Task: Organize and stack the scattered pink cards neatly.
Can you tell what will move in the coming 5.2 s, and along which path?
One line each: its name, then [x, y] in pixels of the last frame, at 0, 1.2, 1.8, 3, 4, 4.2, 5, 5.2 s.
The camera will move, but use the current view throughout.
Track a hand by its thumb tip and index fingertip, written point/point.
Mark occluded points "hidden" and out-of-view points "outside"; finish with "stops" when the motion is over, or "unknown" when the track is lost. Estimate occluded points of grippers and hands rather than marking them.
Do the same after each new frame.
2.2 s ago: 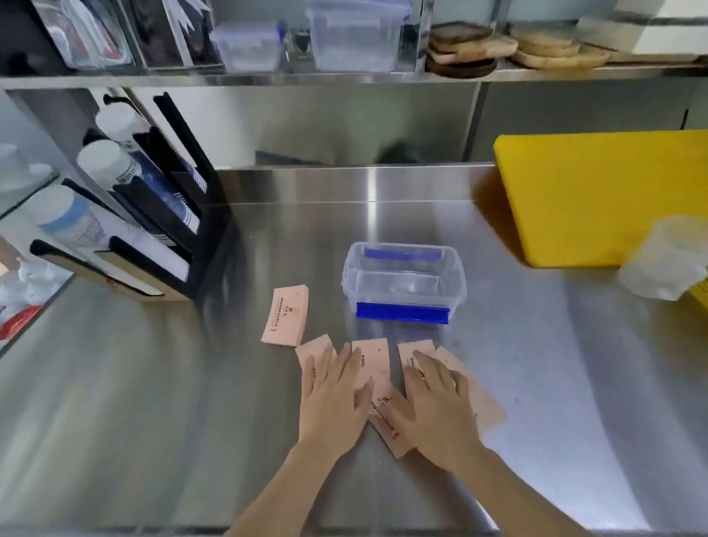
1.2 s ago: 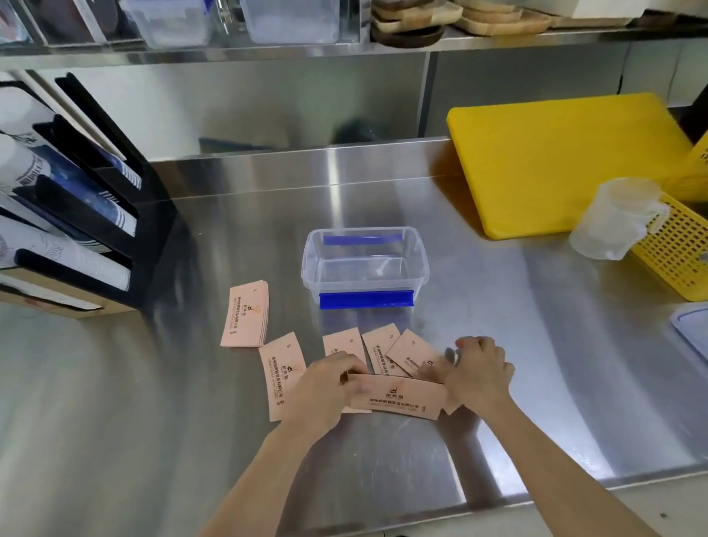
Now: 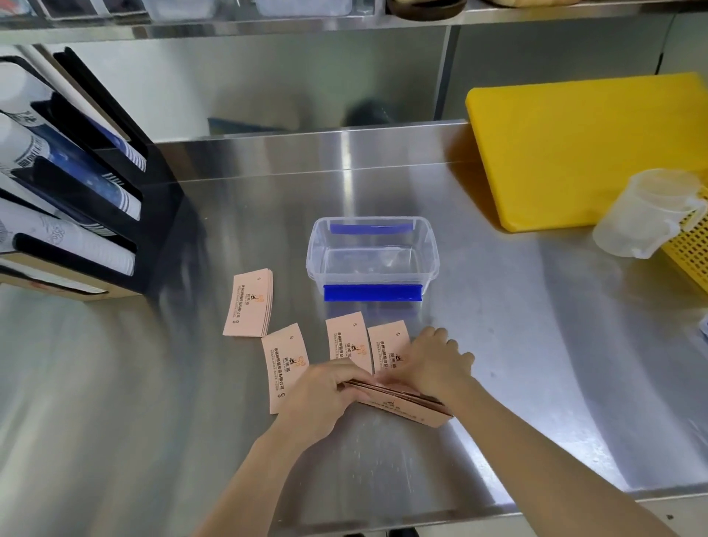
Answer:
pink printed card: [398, 406] [368, 409] [365, 405] [288, 441] [309, 389] [308, 398] [297, 342] [299, 335]
pink printed card: [350, 345] [330, 349] [342, 337] hidden hidden hidden hidden hidden
left hand: [366, 392]/[378, 386] [333, 402]/[337, 383] [330, 392]/[332, 382] [261, 436]/[262, 418] [287, 392]/[275, 377] [281, 374]/[277, 375] [215, 313]/[209, 308] [246, 297]/[213, 283]
right hand: [369, 375]/[421, 338] [340, 355]/[370, 354] [357, 340]/[357, 342] [252, 394]/[305, 336] [341, 378]/[326, 355] [316, 388]/[319, 372] [311, 337]/[316, 319] [312, 332]/[318, 313]

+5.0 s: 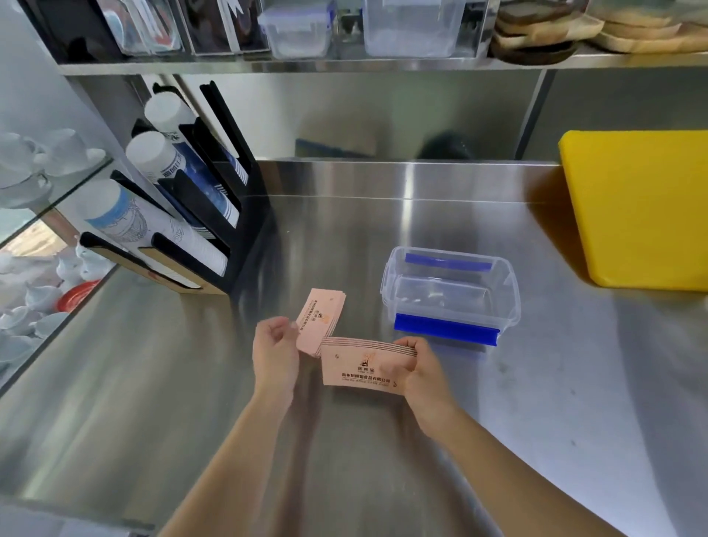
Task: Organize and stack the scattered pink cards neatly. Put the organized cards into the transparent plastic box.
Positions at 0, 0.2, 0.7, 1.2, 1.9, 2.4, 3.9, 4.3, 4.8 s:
small stack of pink cards: [319, 320] [319, 323] [313, 330] [316, 350] [322, 366] hidden hidden hidden hidden
pink printed card: [366, 367] [369, 360] [356, 344] [345, 339] [337, 348] [335, 360] [418, 279] [452, 256] [444, 271]
left hand: [294, 325]/[289, 319] [320, 313]/[291, 295] [318, 311]/[346, 290] [321, 316]/[317, 311] [311, 344]/[314, 329] [312, 369]/[304, 332] [386, 284]/[379, 264] [425, 255]/[424, 250] [417, 273]/[416, 276]
right hand: [380, 365]/[389, 348] [381, 360]/[390, 342] [367, 351]/[375, 338] [359, 342]/[367, 338] [349, 347]/[364, 336] [354, 361]/[357, 317] [445, 281]/[458, 262] [476, 261]/[483, 261] [467, 270]/[468, 272]

